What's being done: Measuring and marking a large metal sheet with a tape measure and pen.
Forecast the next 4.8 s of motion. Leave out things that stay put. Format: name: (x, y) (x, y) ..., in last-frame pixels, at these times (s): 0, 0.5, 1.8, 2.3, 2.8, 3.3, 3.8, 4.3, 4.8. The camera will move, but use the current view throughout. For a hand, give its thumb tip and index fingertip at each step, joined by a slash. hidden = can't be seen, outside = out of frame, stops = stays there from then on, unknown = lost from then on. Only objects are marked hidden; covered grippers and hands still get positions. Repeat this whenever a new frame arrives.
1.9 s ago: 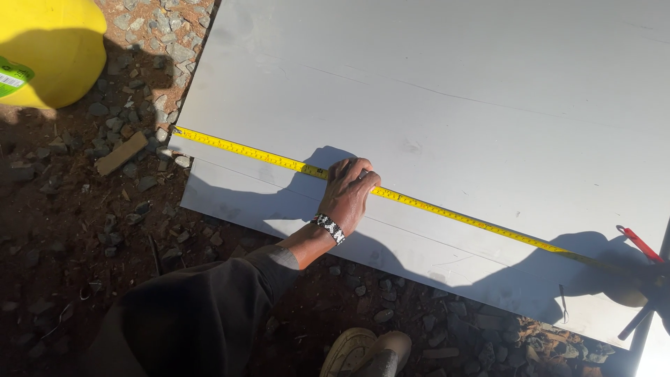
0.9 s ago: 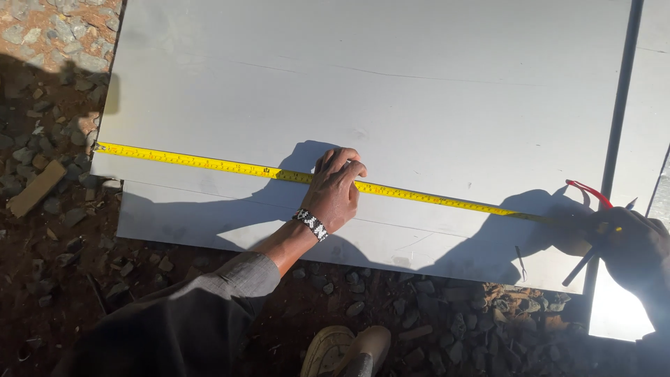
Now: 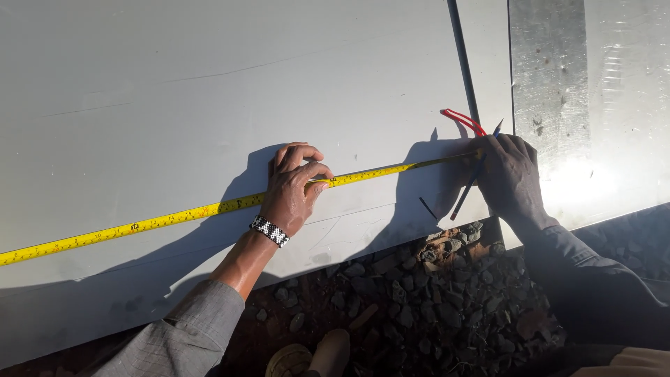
yellow tape measure with red strap: (484, 155) (502, 167) stops
blue pencil with red end: (472, 178) (454, 197) (397, 196) (397, 195) (398, 195) (397, 194) (397, 195) (433, 206) (425, 198)
left hand: (322, 180)/(328, 178) (330, 181)/(327, 180) (342, 180)/(343, 176) (346, 177)/(348, 175) stops
right hand: (479, 167)/(471, 149) (389, 189)/(381, 189) (388, 171)/(382, 170) (390, 174)/(384, 170) (394, 174)/(385, 168) (393, 173)/(384, 169) (392, 172)/(384, 169) (378, 180)/(373, 186) (379, 185)/(377, 182)

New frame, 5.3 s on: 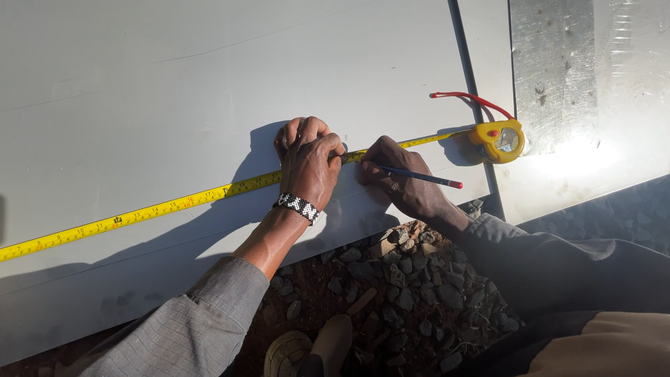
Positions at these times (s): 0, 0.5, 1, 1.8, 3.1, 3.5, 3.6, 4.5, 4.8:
blue pencil with red end: (415, 175) (413, 149) (416, 165) (424, 151) (427, 157) stops
right hand: (362, 162)/(365, 161) (360, 168)/(362, 176) (361, 165)/(357, 163) (376, 169)/(373, 177) (370, 172)/(371, 178) stops

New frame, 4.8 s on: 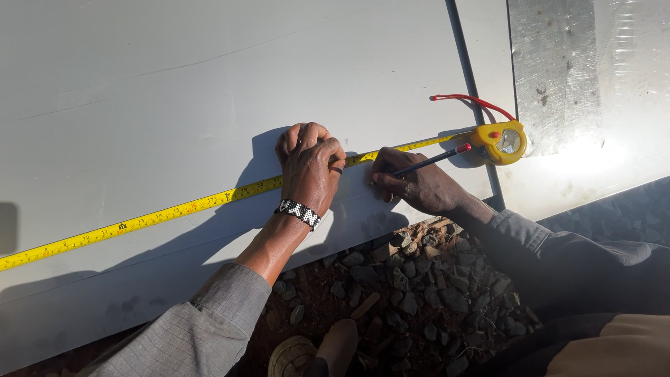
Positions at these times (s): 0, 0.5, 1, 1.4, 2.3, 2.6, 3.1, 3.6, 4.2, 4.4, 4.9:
right hand: (369, 178)/(371, 182) (368, 177)/(371, 182) (369, 178)/(371, 181) (369, 178)/(372, 183) (366, 178)/(370, 183) (370, 176)/(372, 182) (370, 176)/(370, 181) (371, 178)/(369, 177) (368, 168)/(364, 164) stops

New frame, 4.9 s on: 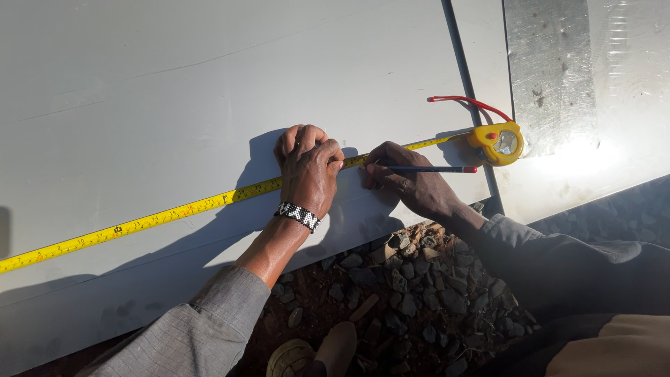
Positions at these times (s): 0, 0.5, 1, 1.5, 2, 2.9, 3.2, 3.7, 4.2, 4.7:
yellow tape measure with red strap: (498, 143) (499, 143) (498, 143) (497, 143) (498, 143) (500, 142) (477, 140) (463, 137) (448, 136) (428, 71)
blue pencil with red end: (422, 169) (422, 167) (418, 169) (417, 169) (418, 159) (436, 155) (500, 124) (468, 155) (473, 166) (437, 107)
left hand: (339, 160)/(336, 164) (338, 160)/(335, 164) (335, 161)/(335, 164) (334, 160)/(333, 164) (333, 161)/(332, 165) (331, 163)/(335, 161) (338, 164)/(335, 165) (335, 164)/(334, 164) (315, 152)/(319, 160) (190, 45)/(180, 35)
right hand: (365, 167)/(361, 163) (367, 167)/(360, 162) (363, 165)/(357, 162) (361, 168)/(357, 164) (360, 163)/(356, 166) (371, 153)/(362, 165) (460, 96)/(459, 91) (443, 146)/(439, 112) (465, 134)/(444, 129) (441, 80)/(424, 68)

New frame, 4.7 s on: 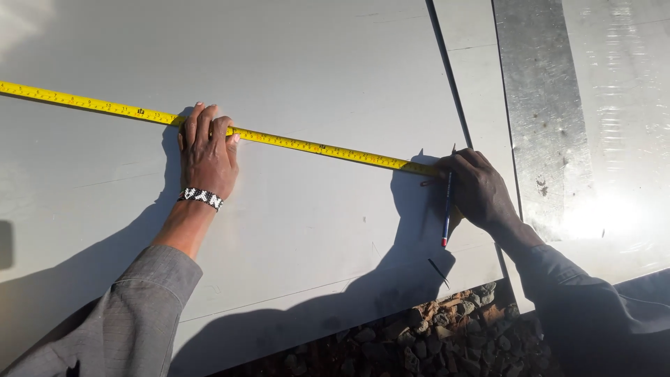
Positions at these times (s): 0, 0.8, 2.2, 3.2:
yellow tape measure with red strap: (442, 171) (443, 147) outside (664, 40)
blue pencil with red end: (449, 199) (440, 195) outside (660, 51)
left hand: (237, 136)/(230, 128) (235, 80)/(231, 77) (562, 1)/outside outside
right hand: (452, 176)/(438, 165) (445, 183)/(442, 162) outside (652, 39)/outside

